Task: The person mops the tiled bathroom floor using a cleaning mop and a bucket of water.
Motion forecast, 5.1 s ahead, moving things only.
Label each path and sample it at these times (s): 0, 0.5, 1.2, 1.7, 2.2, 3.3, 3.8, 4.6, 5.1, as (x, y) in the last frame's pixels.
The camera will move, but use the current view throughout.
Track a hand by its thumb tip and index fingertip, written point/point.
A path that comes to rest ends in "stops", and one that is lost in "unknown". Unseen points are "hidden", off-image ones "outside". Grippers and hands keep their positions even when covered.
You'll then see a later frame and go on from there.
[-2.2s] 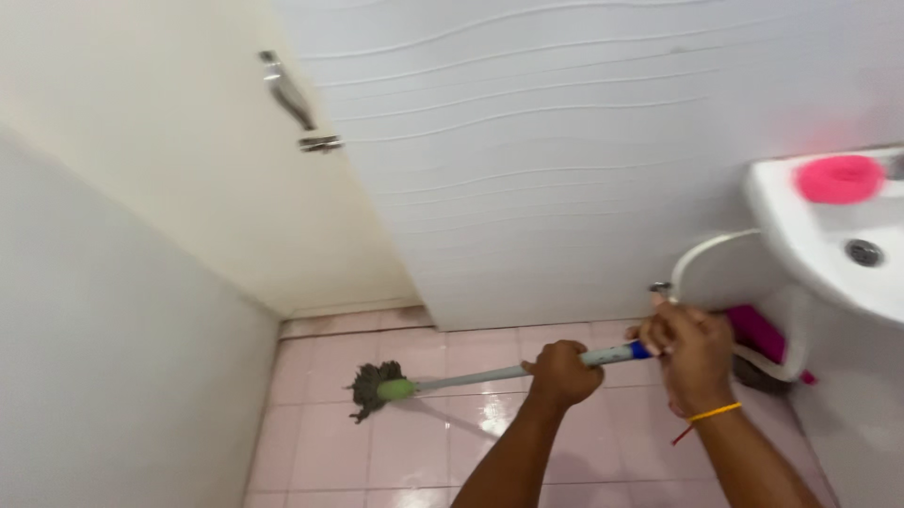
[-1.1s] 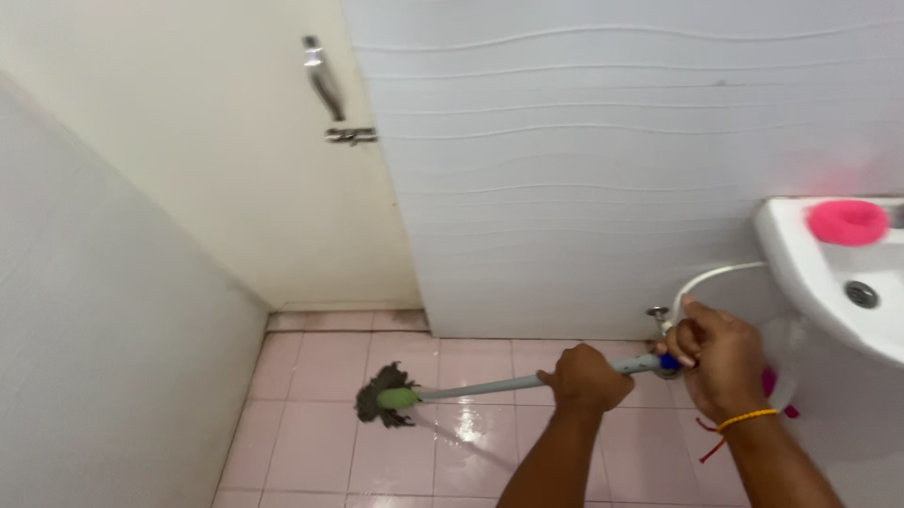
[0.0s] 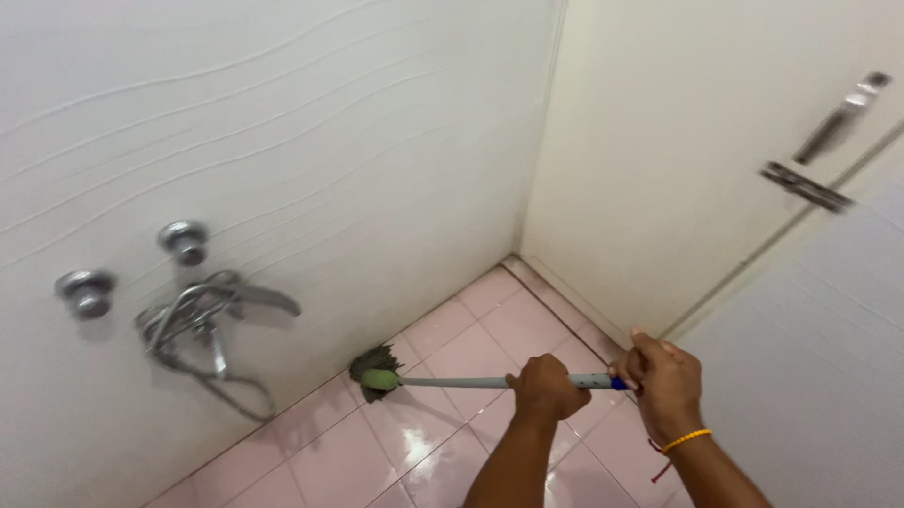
string mop with grey handle, green socket and blue tip: (477, 382) (409, 428) (231, 507) outside (390, 434) outside (851, 498) (535, 370) (483, 391)
left hand: (586, 398)/(566, 399) (525, 413)/(508, 416) (341, 444)/(332, 455) (304, 427)/(292, 449) (498, 388)/(489, 396) outside outside (628, 418)/(608, 414) (594, 414)/(571, 408)
right hand: (636, 329)/(650, 369) (561, 341)/(575, 377) (311, 381)/(333, 410) (248, 377)/(273, 413) (523, 305)/(538, 341) outside outside (726, 366)/(727, 408) (665, 347)/(675, 394)

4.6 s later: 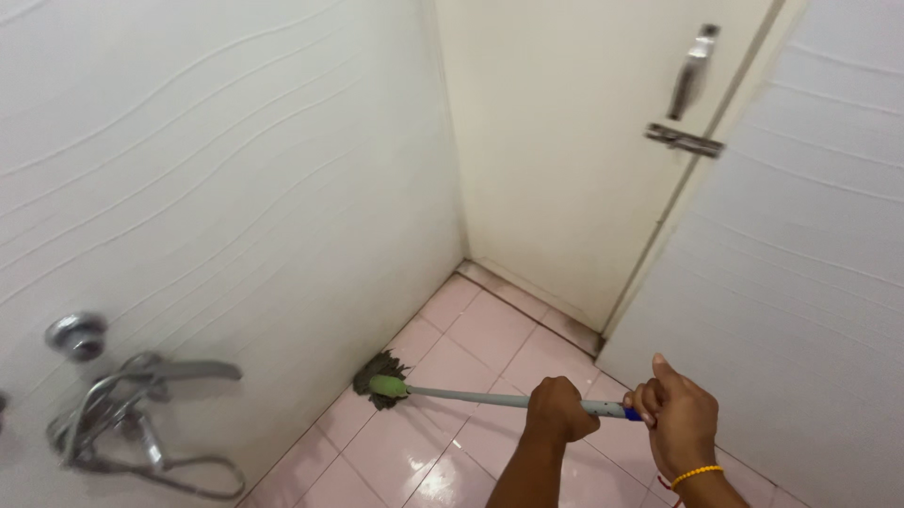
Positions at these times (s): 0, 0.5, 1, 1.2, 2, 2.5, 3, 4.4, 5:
string mop with grey handle, green socket and blue tip: (487, 398) (436, 437) outside outside outside outside outside outside outside
left hand: (593, 419)/(573, 421) (556, 428)/(533, 427) (443, 471)/(429, 479) outside outside (433, 476)/(427, 494) (696, 453)/(673, 464) outside outside
right hand: (660, 353)/(668, 398) (592, 353)/(609, 402) (442, 397)/(463, 441) (374, 441)/(400, 483) outside (421, 430)/(454, 484) (805, 389)/(823, 470) outside outside

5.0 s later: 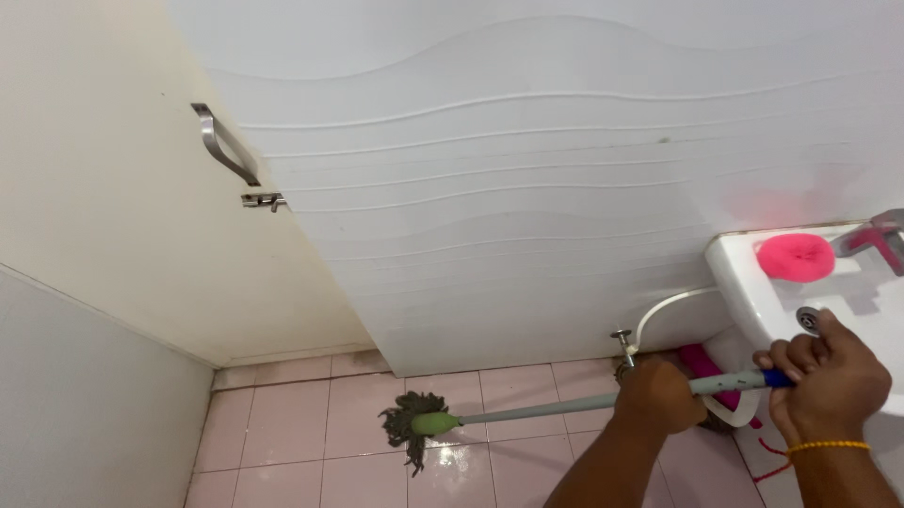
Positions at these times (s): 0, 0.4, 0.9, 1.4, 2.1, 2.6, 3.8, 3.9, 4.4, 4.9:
string mop with grey handle, green socket and blue tip: (558, 408) (457, 382) (339, 363) (246, 426) outside outside outside outside outside (289, 421)
left hand: (694, 399)/(678, 396) (577, 379)/(569, 378) (445, 334)/(439, 337) (374, 365)/(363, 367) (315, 450)/(304, 457) outside outside outside outside (354, 314)/(360, 341)
right hand: (833, 313)/(816, 337) (664, 297)/(662, 321) (465, 240)/(468, 266) (360, 274)/(365, 298) (258, 370)/(275, 395) outside outside outside outside (288, 273)/(347, 322)

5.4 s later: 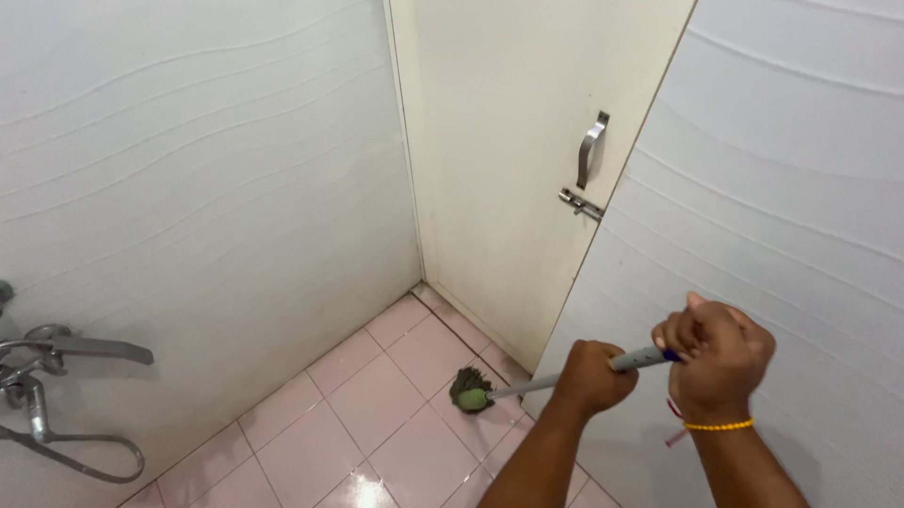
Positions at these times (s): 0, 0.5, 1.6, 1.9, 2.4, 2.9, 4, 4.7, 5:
string mop with grey handle, green socket and blue tip: (540, 384) (557, 377) (410, 437) (333, 479) outside outside outside (484, 380) (550, 358)
left hand: (629, 366)/(626, 373) (656, 363)/(647, 372) (524, 397)/(511, 399) (443, 415)/(431, 418) (344, 463)/(331, 476) outside outside (553, 315)/(543, 344) (606, 311)/(595, 332)
right hand: (699, 299)/(706, 348) (737, 286)/(742, 325) (552, 291)/(570, 322) (453, 310)/(467, 336) (333, 370)/(340, 391) (213, 459)/(216, 490) (118, 498)/outside (575, 231)/(590, 275) (614, 224)/(637, 275)

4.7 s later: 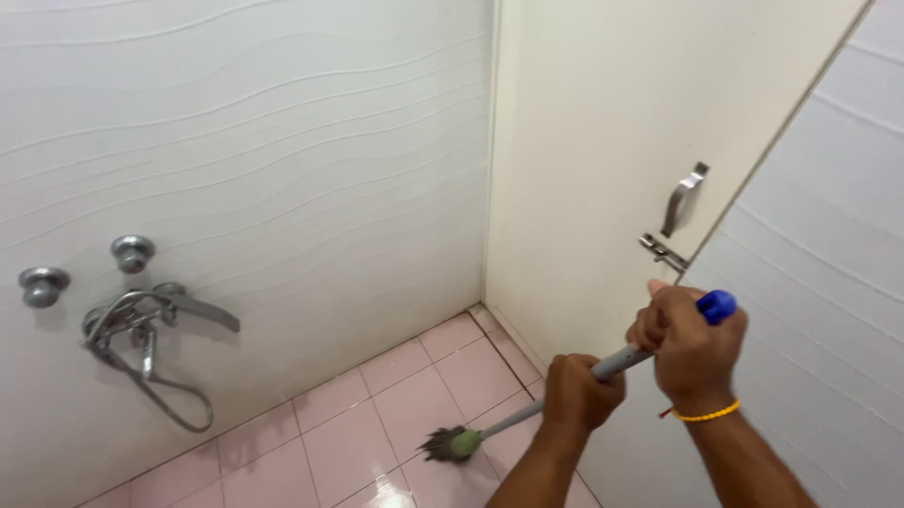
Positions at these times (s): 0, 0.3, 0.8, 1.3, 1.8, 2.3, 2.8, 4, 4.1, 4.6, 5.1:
string mop with grey handle, green socket and blue tip: (544, 405) (609, 399) (653, 412) (581, 435) (427, 480) outside outside (441, 499) (494, 476) (647, 430) (660, 425)
left hand: (615, 360)/(600, 386) (668, 367)/(653, 385) (735, 397)/(721, 410) (661, 419)/(654, 431) (507, 442)/(501, 445) (366, 496)/(364, 497) outside (530, 437)/(521, 449) (590, 424)/(582, 433) (747, 398)/(726, 410) (753, 405)/(736, 417)
right hand: (659, 287)/(668, 329) (697, 288)/(713, 338) (809, 304)/(819, 346) (737, 322)/(767, 357) (557, 345)/(574, 379) (383, 402)/(385, 421) outside (553, 349)/(576, 390) (624, 323)/(647, 365) (812, 292)/(831, 341) (834, 294)/(868, 346)

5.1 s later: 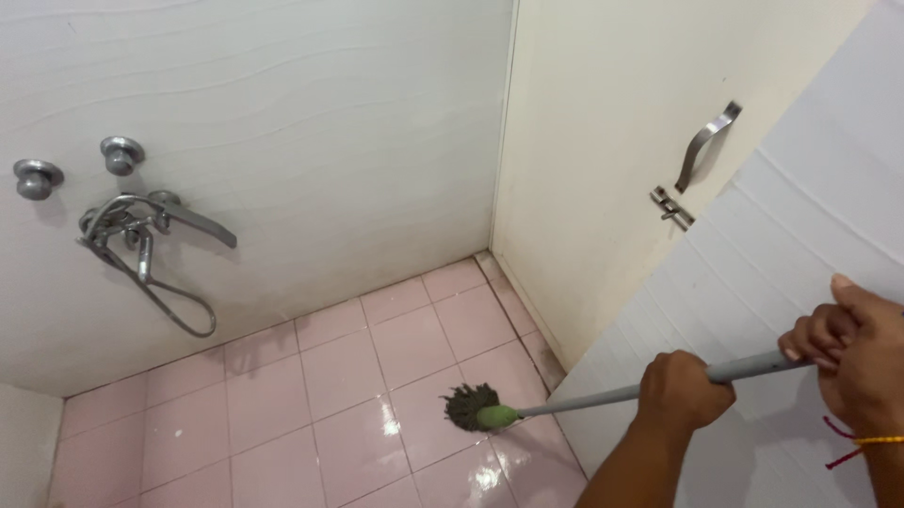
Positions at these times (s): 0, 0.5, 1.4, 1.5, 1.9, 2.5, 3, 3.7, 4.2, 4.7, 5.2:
string mop with grey handle, green socket and blue tip: (621, 395) (578, 418) outside outside outside outside outside outside outside outside outside
left hand: (727, 388)/(706, 398) (690, 397)/(671, 400) outside outside outside outside/(524, 501) (767, 480)/(757, 497) outside outside outside outside
right hand: (839, 281)/(862, 342) (774, 265)/(801, 324) (454, 460)/(462, 502) (426, 469)/outside outside (562, 474)/outside (847, 444)/outside (879, 466)/outside (738, 464)/outside outside outside

